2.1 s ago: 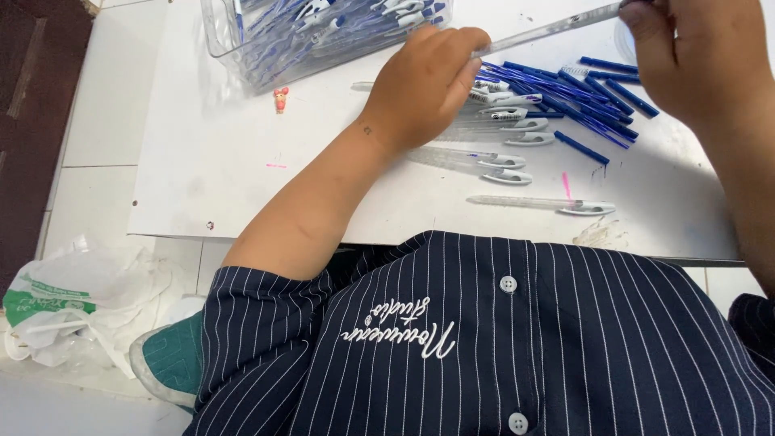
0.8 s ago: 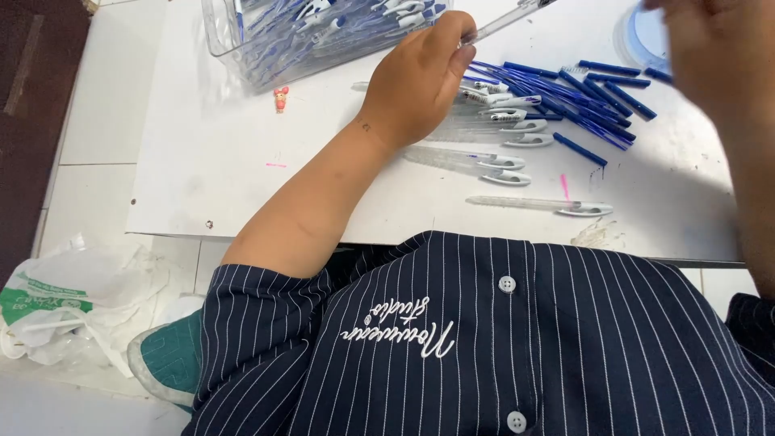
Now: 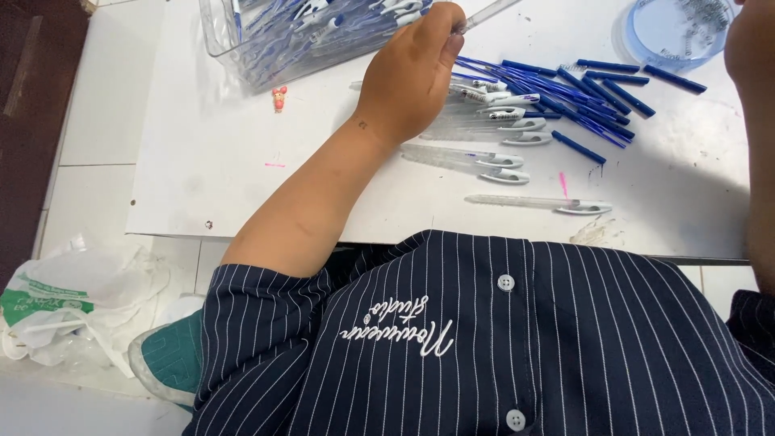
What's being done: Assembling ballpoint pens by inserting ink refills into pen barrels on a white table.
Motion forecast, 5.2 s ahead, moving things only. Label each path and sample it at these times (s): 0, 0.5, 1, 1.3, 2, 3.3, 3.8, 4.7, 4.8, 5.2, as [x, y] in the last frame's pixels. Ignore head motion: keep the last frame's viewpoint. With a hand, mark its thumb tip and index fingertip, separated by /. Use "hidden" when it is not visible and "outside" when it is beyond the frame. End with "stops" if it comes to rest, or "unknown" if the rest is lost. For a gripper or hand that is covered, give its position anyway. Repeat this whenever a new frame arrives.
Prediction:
clear pen barrel with white clip: [478, 18] [487, 21] [519, 28] [490, 22] [515, 31] [538, 44] [539, 42] hidden hidden hidden
thin blue ink refill: hidden hidden [527, 25] [493, 21] [511, 34] [529, 46] [529, 44] hidden hidden hidden
dark blue pen plunger tube: [607, 65] [607, 65] [607, 65] [606, 65] [627, 1] [596, 33] [594, 33] hidden hidden hidden
left hand: [453, 40]/[454, 38] [455, 44]/[460, 39] [465, 54]/[468, 51] [462, 47]/[464, 42] [468, 56]/[469, 47] [476, 64]/[487, 50] [475, 60]/[488, 48] [465, 85]/[466, 89] [468, 91]/[464, 96] [472, 94]/[463, 94]

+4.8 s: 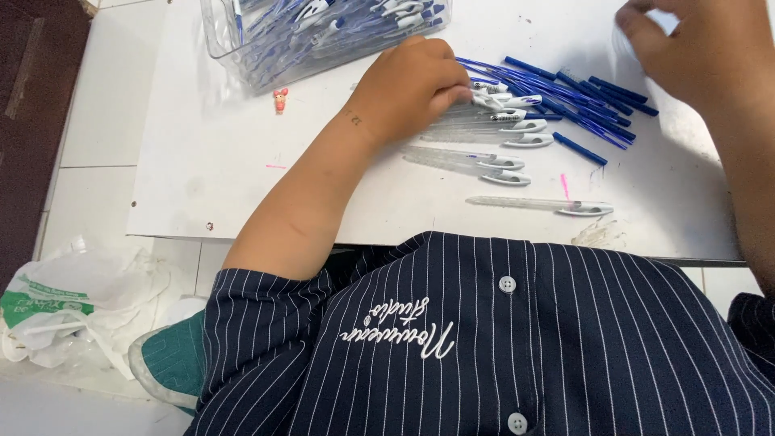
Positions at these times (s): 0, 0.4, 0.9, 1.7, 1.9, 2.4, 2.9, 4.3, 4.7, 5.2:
clear pen barrel with white clip: [458, 91] [467, 90] [477, 71] [491, 81] [477, 55] [471, 52] [452, 23] [458, 29] [482, 61] [489, 67]
thin blue ink refill: hidden hidden hidden hidden hidden [550, 90] [586, 18] [458, 29] [482, 61] [489, 67]
dark blue pen plunger tube: [618, 90] [618, 90] [618, 90] [618, 90] [618, 90] [618, 90] [618, 90] [605, 84] [579, 55] [565, 60]
small metal spring: hidden hidden [559, 63] [540, 75] hidden hidden hidden hidden hidden hidden
left hand: [468, 92]/[464, 97] [472, 95]/[463, 95] [475, 79]/[468, 78] [490, 86]/[493, 74] [474, 60]/[476, 58] [467, 58]/[470, 54] [444, 37]/[455, 17] [456, 35]/[461, 27] [475, 64]/[486, 58] [481, 72]/[497, 63]
right hand: [624, 15]/[631, 11] [578, 71]/[579, 69] [571, 66]/[570, 65] [547, 81]/[545, 68] [550, 84]/[558, 72] [561, 87]/[564, 83] [628, 27]/[614, 35] [607, 74]/[609, 76] [581, 59]/[576, 55] [567, 69]/[565, 54]

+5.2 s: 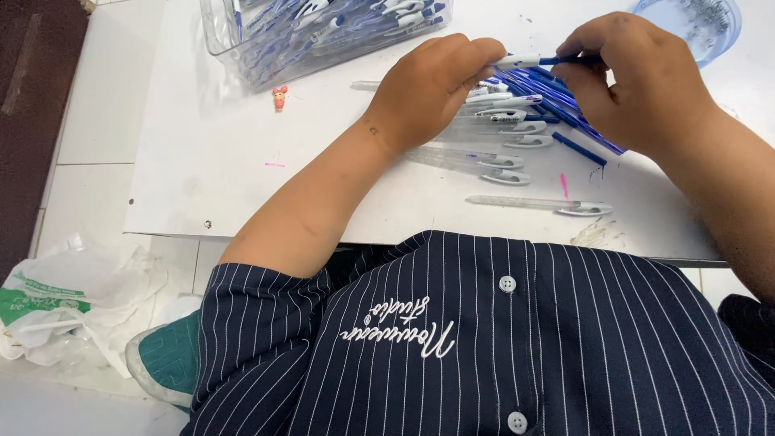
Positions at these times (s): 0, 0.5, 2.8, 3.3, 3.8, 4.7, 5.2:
clear pen barrel with white clip: hidden hidden hidden hidden [440, 90] [445, 88] [454, 81]
left hand: [482, 71]/[498, 61] [495, 88]/[508, 68] [439, 87]/[442, 84] [437, 94]/[442, 87] [439, 91]/[442, 89] [437, 82]/[449, 87] [447, 75]/[455, 81]

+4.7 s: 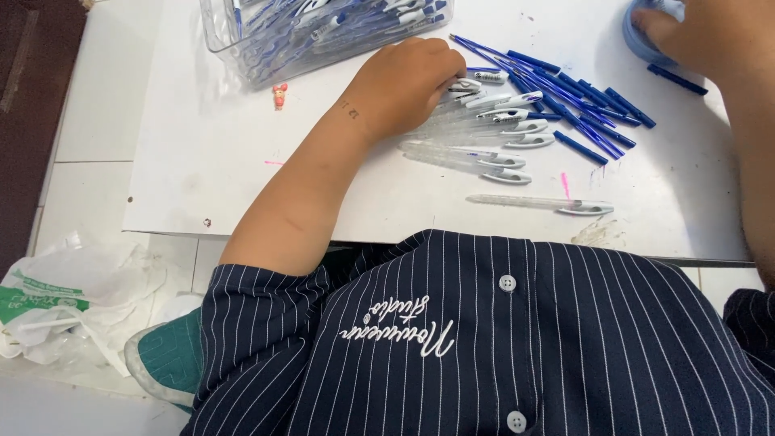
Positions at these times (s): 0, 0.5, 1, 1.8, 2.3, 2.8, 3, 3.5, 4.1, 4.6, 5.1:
clear pen barrel with white clip: [448, 86] [458, 79] [466, 59] [480, 69] [475, 64] [471, 57] [471, 62] [489, 65] [477, 39] [483, 48] [489, 60]
thin blue ink refill: hidden hidden hidden hidden [549, 78] [551, 65] [548, 66] [494, 64] [477, 40] [483, 49] [489, 60]
dark blue pen plunger tube: hidden hidden hidden hidden hidden hidden hidden hidden [574, 73] [573, 40] [557, 50]
left hand: [440, 80]/[452, 85] [450, 73]/[459, 79] [465, 54]/[473, 56] [476, 66]/[491, 63] [454, 68]/[483, 57] [453, 64]/[481, 52] [451, 66]/[483, 55] [482, 73]/[504, 54] [478, 53]/[487, 30] [482, 63]/[495, 38] [488, 76]/[500, 45]

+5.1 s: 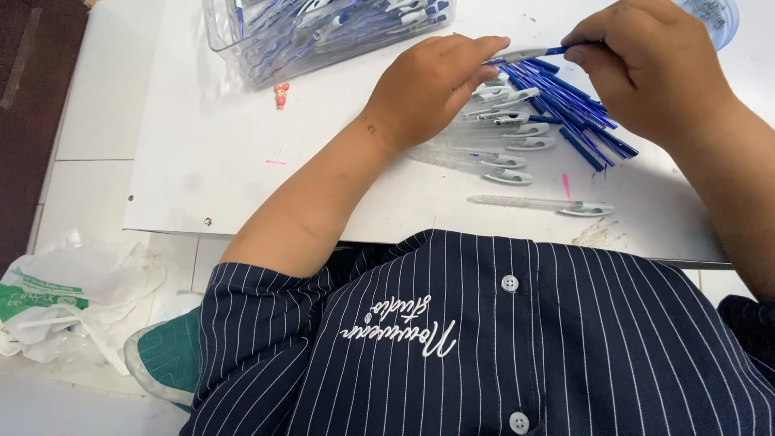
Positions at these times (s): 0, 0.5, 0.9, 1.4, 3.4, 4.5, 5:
clear pen barrel with white clip: [493, 59] [499, 76] [493, 55] [500, 76] hidden hidden hidden
clear pen barrel with white clip: hidden hidden hidden hidden [443, 76] [475, 58] [485, 66]
thin blue ink refill: [493, 59] [499, 76] [493, 55] [500, 76] hidden hidden hidden
dark blue pen plunger tube: [562, 50] [553, 69] [568, 42] [545, 71] hidden hidden hidden
small metal spring: hidden hidden hidden hidden hidden [570, 50] [550, 66]
left hand: [492, 76]/[505, 44] [502, 91]/[499, 73] [490, 67]/[489, 58] [505, 87]/[501, 76] [442, 81]/[437, 74] [457, 56]/[459, 59] [469, 63]/[473, 64]
right hand: [580, 45]/[575, 43] [565, 68]/[561, 55] [595, 37]/[597, 41] [565, 65]/[575, 72] [671, 7]/outside [590, 52]/[583, 53] [561, 68]/[562, 65]

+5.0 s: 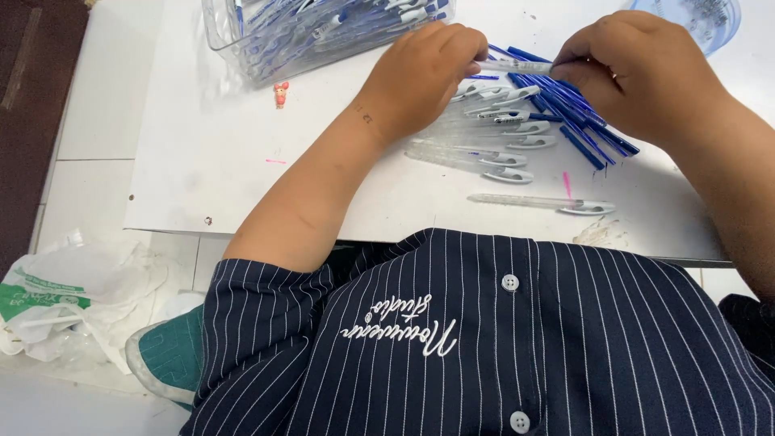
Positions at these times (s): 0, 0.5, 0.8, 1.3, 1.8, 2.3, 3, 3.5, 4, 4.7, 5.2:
clear pen barrel with white clip: [487, 65] [446, 4] [449, 4] [483, 28] [485, 35] [476, 26] [472, 23] [472, 24] [477, 29] [488, 45] [502, 57]
thin blue ink refill: hidden hidden hidden [575, 96] [562, 89] [548, 48] [514, 32] [486, 18] [479, 29] [488, 46] [502, 57]
dark blue pen plunger tube: [624, 81] [624, 81] [624, 81] [624, 81] [624, 81] [624, 81] [624, 81] [624, 81] [609, 72] [593, 45] [590, 49]
left hand: [471, 62]/[475, 63] [446, 14]/outside [447, 13]/outside [466, 43]/[476, 33] [468, 47]/[481, 35] [455, 41]/[469, 32] [445, 39]/[462, 31] [458, 44]/[465, 29] [464, 44]/[469, 35] [472, 58]/[486, 43] [474, 72]/[494, 58]
right hand: [564, 67]/[564, 64] [631, 31]/[647, 28] [626, 78]/[653, 70] [590, 102]/[595, 100] [580, 94]/[581, 85] [599, 60]/[599, 62] unknown

